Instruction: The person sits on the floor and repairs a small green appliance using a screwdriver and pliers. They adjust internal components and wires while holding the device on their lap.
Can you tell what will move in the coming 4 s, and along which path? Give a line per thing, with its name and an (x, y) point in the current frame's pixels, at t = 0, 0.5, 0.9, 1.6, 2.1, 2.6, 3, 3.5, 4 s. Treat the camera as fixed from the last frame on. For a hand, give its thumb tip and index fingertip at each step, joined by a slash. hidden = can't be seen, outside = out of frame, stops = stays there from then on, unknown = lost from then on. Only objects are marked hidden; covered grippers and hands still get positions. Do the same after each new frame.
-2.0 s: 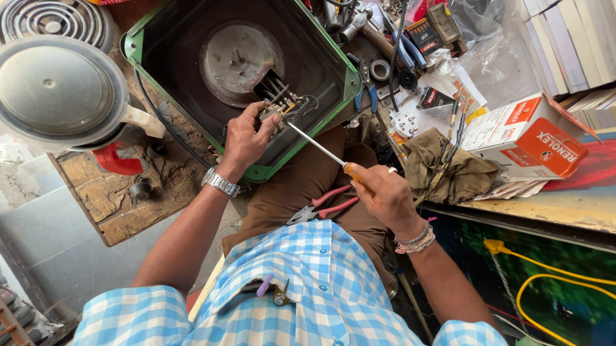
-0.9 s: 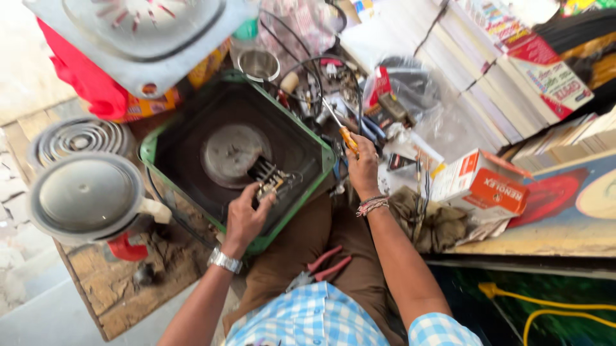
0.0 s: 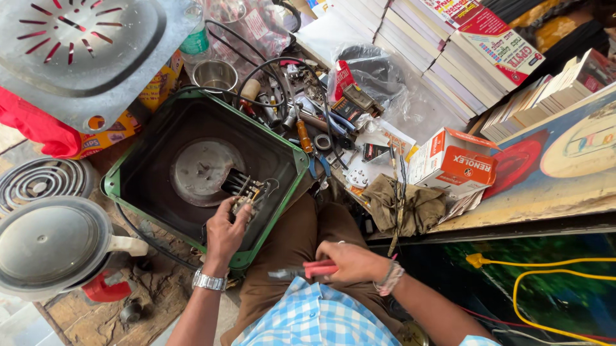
red-handled pliers: (306, 271) (294, 222) (293, 224) (290, 226) (291, 228) (283, 240) (283, 239) (283, 238) (277, 259)
right hand: (329, 276)/(326, 257) (319, 252)/(304, 233) (312, 251)/(300, 235) (317, 246)/(304, 239) (315, 254)/(298, 238) (303, 261)/(290, 251) (299, 262)/(288, 254) (289, 259)/(290, 258) (286, 269)/(277, 270)

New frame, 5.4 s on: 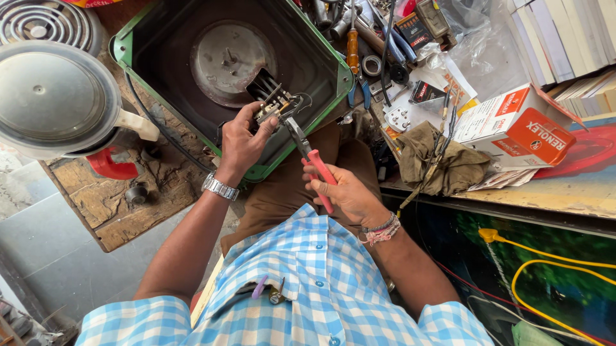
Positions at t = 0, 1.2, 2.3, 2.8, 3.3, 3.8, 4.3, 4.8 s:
red-handled pliers: (313, 159) (317, 145) (321, 157) (313, 158) (311, 158) (310, 152) (317, 149) (316, 152)
left hand: (275, 119)/(263, 103) (282, 136)/(268, 111) (277, 122)/(263, 102) stops
right hand: (314, 183)/(306, 168) (321, 170)/(319, 164) (328, 187)/(317, 164) (314, 183)/(309, 168) (310, 184)/(308, 175) (308, 178)/(308, 168) (332, 185)/(318, 168) (318, 182)/(309, 160)

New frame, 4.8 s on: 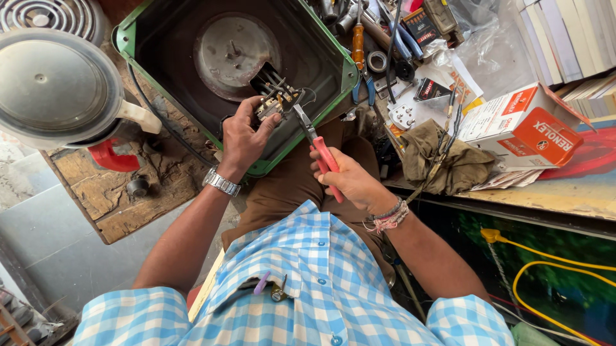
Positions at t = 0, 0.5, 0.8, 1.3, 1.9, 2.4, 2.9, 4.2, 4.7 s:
red-handled pliers: (319, 148) (322, 146) (320, 147) (317, 153) (320, 157) (320, 152) (311, 206) (314, 200) (314, 200)
right hand: (320, 178)/(311, 155) (336, 176)/(322, 160) (336, 176)/(325, 161) (325, 183)/(312, 162) (333, 173)/(315, 165) (331, 173)/(315, 161) (331, 218)/(310, 203) (288, 117)/(292, 114) (288, 119)/(294, 116)

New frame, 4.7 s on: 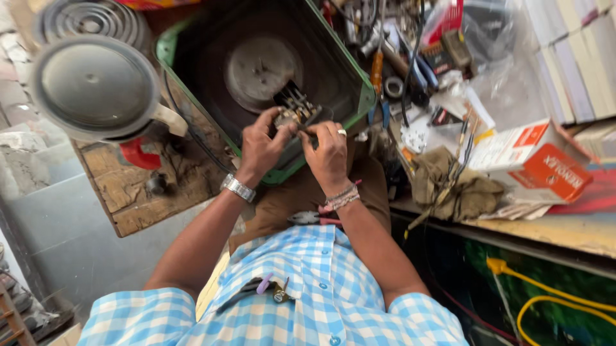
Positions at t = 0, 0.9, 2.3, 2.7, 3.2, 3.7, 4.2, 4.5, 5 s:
orange-handled screwdriver: (378, 52) (378, 52) (388, 47) (430, 86) (367, 157) (353, 159) (350, 158) (350, 161) (358, 156)
right hand: (303, 135)/(310, 133) (301, 130)/(306, 126) (375, 57)/(392, 45) (428, 120)/(444, 116) (383, 183)/(413, 177) (367, 180)/(385, 175) (363, 179)/(380, 175) (365, 179)/(388, 174) (375, 167)/(399, 169)

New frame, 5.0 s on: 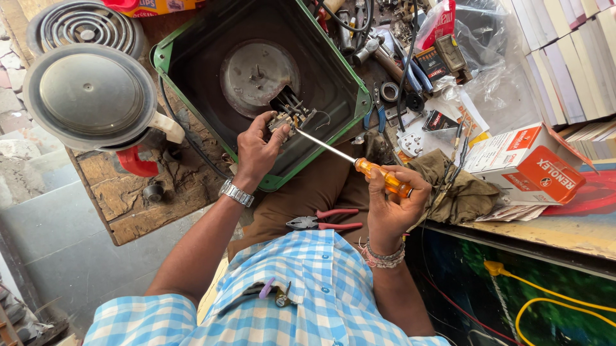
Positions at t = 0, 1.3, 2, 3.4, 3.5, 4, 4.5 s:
orange-handled screwdriver: (356, 162) (355, 157) (356, 151) (380, 67) (374, 57) (366, 72) (366, 72)
red-handled pliers: (321, 221) (321, 221) (321, 221) (321, 221) (321, 221) (320, 219) (335, 201)
right hand: (373, 173)/(397, 174) (375, 167)/(388, 150) (380, 165)/(393, 138) (406, 82)/(403, 74) (398, 76)/(400, 68) (339, 223)/(337, 200) (337, 223)/(345, 215)

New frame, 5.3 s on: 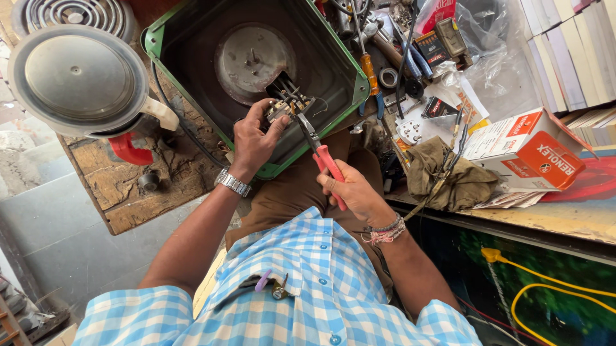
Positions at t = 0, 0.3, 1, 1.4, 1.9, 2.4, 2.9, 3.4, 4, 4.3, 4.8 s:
red-handled pliers: (321, 157) (321, 151) (331, 148) (323, 176) (318, 167) (319, 165) (309, 170) (321, 162) (311, 166) (325, 165) (322, 154)
right hand: (320, 176)/(317, 170) (322, 176)/(323, 165) (349, 175)/(336, 162) (330, 203)/(321, 190) (327, 182)/(317, 176) (323, 182)/(317, 175) (313, 195)/(308, 189) (324, 193)/(326, 166) (314, 190)/(316, 181) (325, 192)/(324, 175) (318, 177)/(320, 171)

